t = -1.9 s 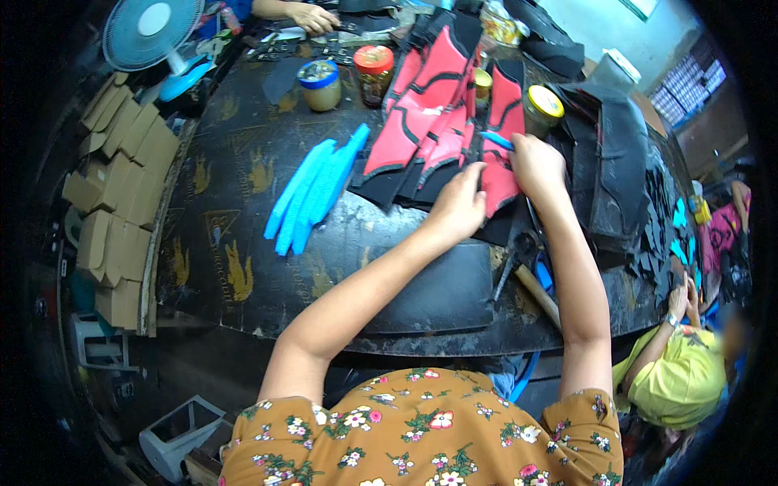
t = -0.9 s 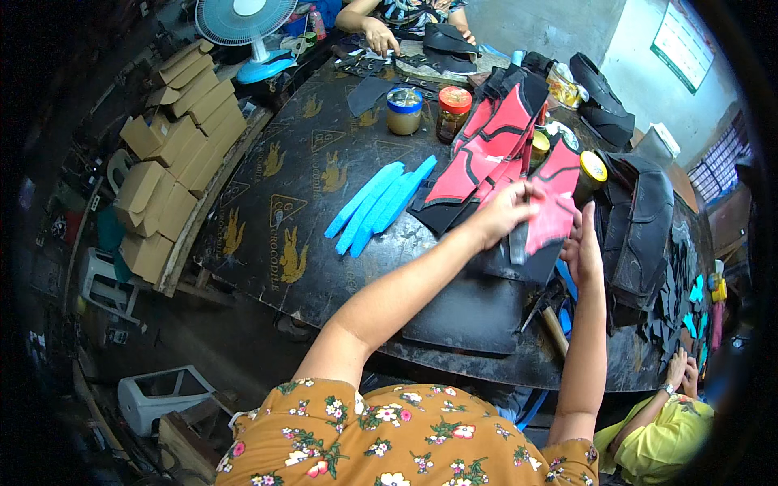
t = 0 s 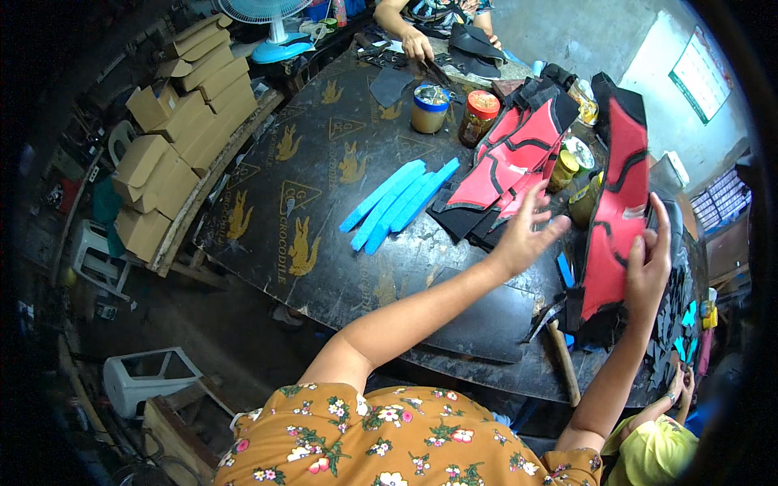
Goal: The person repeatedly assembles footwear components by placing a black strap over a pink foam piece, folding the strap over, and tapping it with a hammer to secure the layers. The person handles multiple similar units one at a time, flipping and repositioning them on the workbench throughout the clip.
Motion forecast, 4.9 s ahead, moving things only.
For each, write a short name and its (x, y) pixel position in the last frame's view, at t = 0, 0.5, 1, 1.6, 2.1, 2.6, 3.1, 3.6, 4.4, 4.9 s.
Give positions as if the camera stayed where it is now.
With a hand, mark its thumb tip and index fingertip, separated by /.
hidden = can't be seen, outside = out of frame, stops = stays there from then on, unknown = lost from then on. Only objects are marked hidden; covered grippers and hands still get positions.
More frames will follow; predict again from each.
pink and black shoe upper: (620, 209) (592, 246) (582, 239) (465, 302) (491, 330) (490, 298) (495, 298) (497, 300) (493, 311) (493, 311)
blue foam padding strip: (425, 194) (425, 194) (425, 194) (425, 194) (425, 194) (425, 194) (425, 194) (427, 195) (487, 217) (507, 259)
left hand: (564, 222)/(536, 178) (604, 268)/(594, 206) (535, 232)/(552, 207) (436, 257)/(436, 227) (448, 299)/(445, 265) (454, 259)/(451, 243) (415, 210)/(407, 194) (410, 215)/(409, 198) (461, 222)/(476, 200) (492, 280)/(499, 258)
right hand: (641, 243)/(653, 199) (568, 288)/(601, 244) (602, 286)/(602, 264) (506, 335)/(494, 306) (489, 369)/(479, 348) (484, 339)/(471, 314) (484, 358)/(499, 315) (505, 342)/(517, 306) (519, 259)/(536, 208) (524, 281)/(523, 253)

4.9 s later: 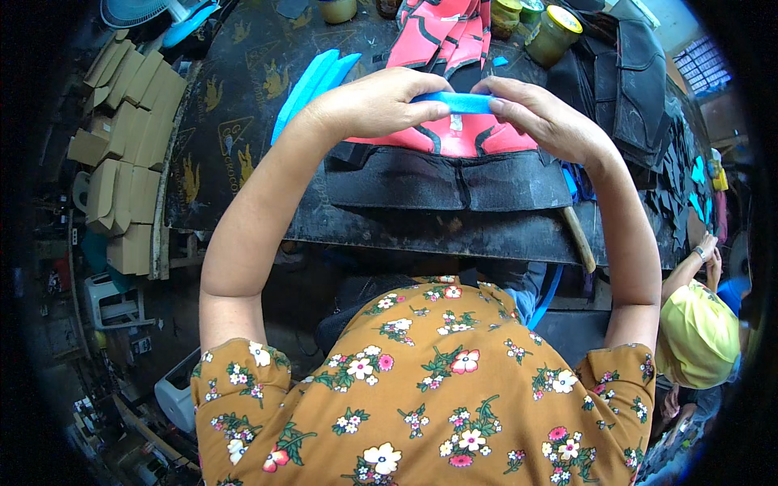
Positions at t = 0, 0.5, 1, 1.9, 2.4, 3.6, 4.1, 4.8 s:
blue foam padding strip: (459, 103) (459, 151) (456, 151) (526, 83) stops
blue foam padding strip: (328, 85) (328, 85) (328, 85) (331, 91) (428, 74) (459, 143) stops
left hand: (446, 127)/(450, 105) (429, 159)/(436, 131) (426, 153)/(435, 133) (318, 102)/(312, 94) (402, 67)/(403, 51) (429, 153)/(434, 130) (428, 153)/(431, 138) (424, 150)/(430, 144)
right hand: (488, 121)/(477, 93) (490, 165)/(479, 141) (488, 161)/(469, 138) (527, 68)/(533, 39) (461, 101)/(424, 43) (499, 157)/(483, 130) (481, 160)/(478, 145) (484, 157)/(472, 142)

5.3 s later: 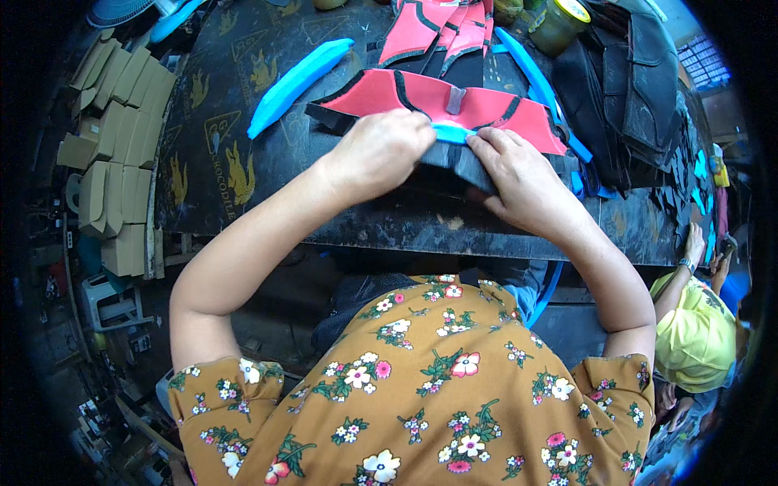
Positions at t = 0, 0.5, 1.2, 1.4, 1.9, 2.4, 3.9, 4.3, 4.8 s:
pink and black shoe upper: (450, 140) (447, 132) (453, 139) (454, 139) (452, 140) (454, 119) (407, 115) (419, 113) (408, 119)
left hand: (414, 153)/(429, 132) (430, 148)/(433, 125) (425, 156)/(437, 136) (424, 151)/(442, 131) (419, 146)/(434, 133) (438, 135)/(429, 117) (404, 158)/(415, 143) (405, 155)/(417, 139) (404, 161)/(415, 146)
right hand: (489, 177)/(475, 140) (479, 148)/(467, 130) (481, 163)/(468, 132) (484, 159)/(466, 131) (478, 162)/(463, 132) (456, 138)/(454, 106) (481, 97)/(458, 90) (512, 187)/(497, 168) (513, 176)/(525, 134)

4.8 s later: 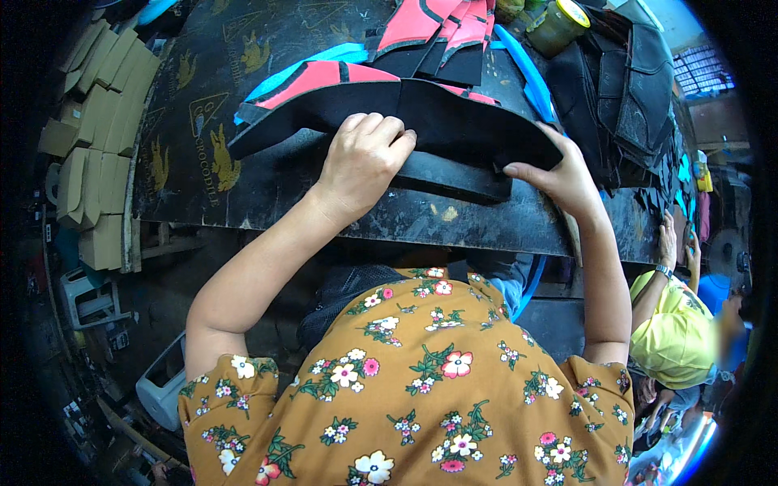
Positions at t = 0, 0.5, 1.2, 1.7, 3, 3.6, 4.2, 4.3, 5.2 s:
pink and black shoe upper: (404, 107) (405, 107) (405, 105) (401, 109) (394, 102) (396, 100) (379, 107) stops
left hand: (398, 149)/(410, 135) (396, 153)/(409, 137) (403, 153)/(412, 136) (402, 154)/(403, 150) (402, 149)/(415, 138) (405, 146)/(424, 138) (400, 160)/(410, 148) (409, 163)/(417, 148) (409, 158)/(418, 148)
right hand: (507, 169)/(519, 129) (519, 162)/(516, 144) (478, 148)/(487, 66) (453, 172)/(446, 159) (434, 135)/(426, 105) (439, 135)/(433, 107) (420, 141)/(409, 101) (421, 141)/(409, 103) (437, 141)/(436, 116)

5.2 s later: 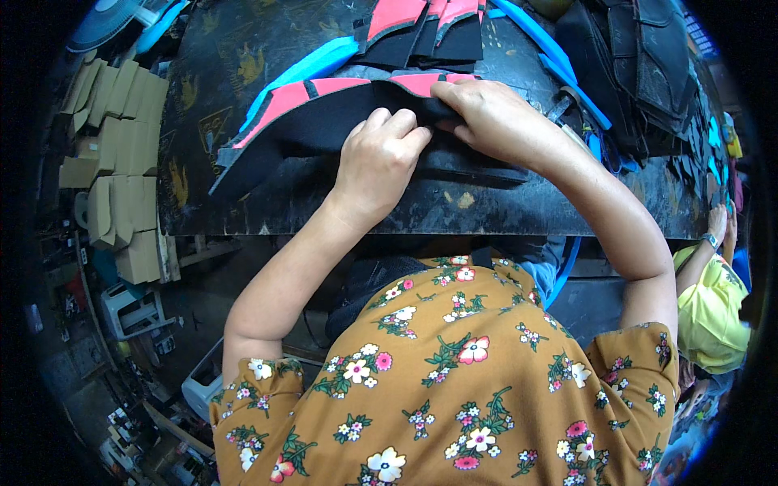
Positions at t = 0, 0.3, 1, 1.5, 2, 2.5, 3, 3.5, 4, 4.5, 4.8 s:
pink and black shoe upper: (377, 97) (382, 99) (372, 106) (371, 105) (372, 101) (356, 115) (356, 113) (355, 114) (363, 123) stops
left hand: (415, 145)/(423, 134) (436, 141)/(447, 127) (423, 152)/(430, 141) (422, 148)/(434, 133) (418, 142)/(429, 134) (410, 149)/(435, 130) (410, 149)/(442, 129) (417, 151)/(447, 129) (439, 147)/(463, 123) (438, 148)/(480, 121) (429, 152)/(463, 124)
right hand: (444, 124)/(439, 98) (454, 123)/(439, 88) (472, 148)/(483, 145) (469, 129)/(459, 117) (464, 208)/(458, 123) (445, 126)/(437, 87) (459, 124)/(444, 75) (468, 125)/(449, 74) (491, 94)/(493, 88) (508, 94)/(517, 76) (453, 159)/(468, 99)

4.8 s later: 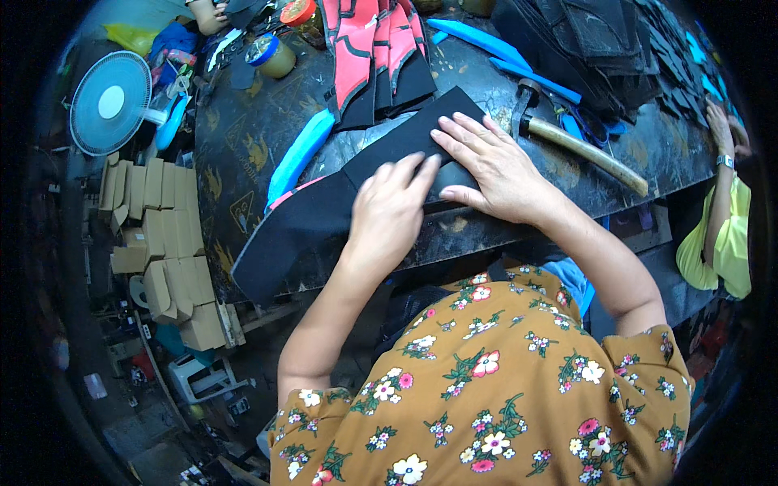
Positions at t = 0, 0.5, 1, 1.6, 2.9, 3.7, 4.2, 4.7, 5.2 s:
pink and black shoe upper: (353, 188) (444, 115) (455, 129) (449, 123) (431, 122) (434, 121) (433, 116) (437, 115) (444, 114)
left hand: (417, 191)/(437, 157) (464, 153)/(465, 134) (387, 216)/(394, 203) (395, 150)/(370, 122) (417, 151)/(410, 119) (405, 166)/(397, 152) (407, 154)/(395, 135) (412, 152)/(401, 123) (400, 163)/(394, 146)
right hand: (442, 190)/(439, 130) (474, 146)/(458, 123) (462, 162)/(462, 151) (453, 160)/(449, 146) (451, 164)/(435, 154) (439, 161)/(436, 155) (442, 162)/(429, 154) (436, 168)/(419, 155) (437, 165)/(428, 158)

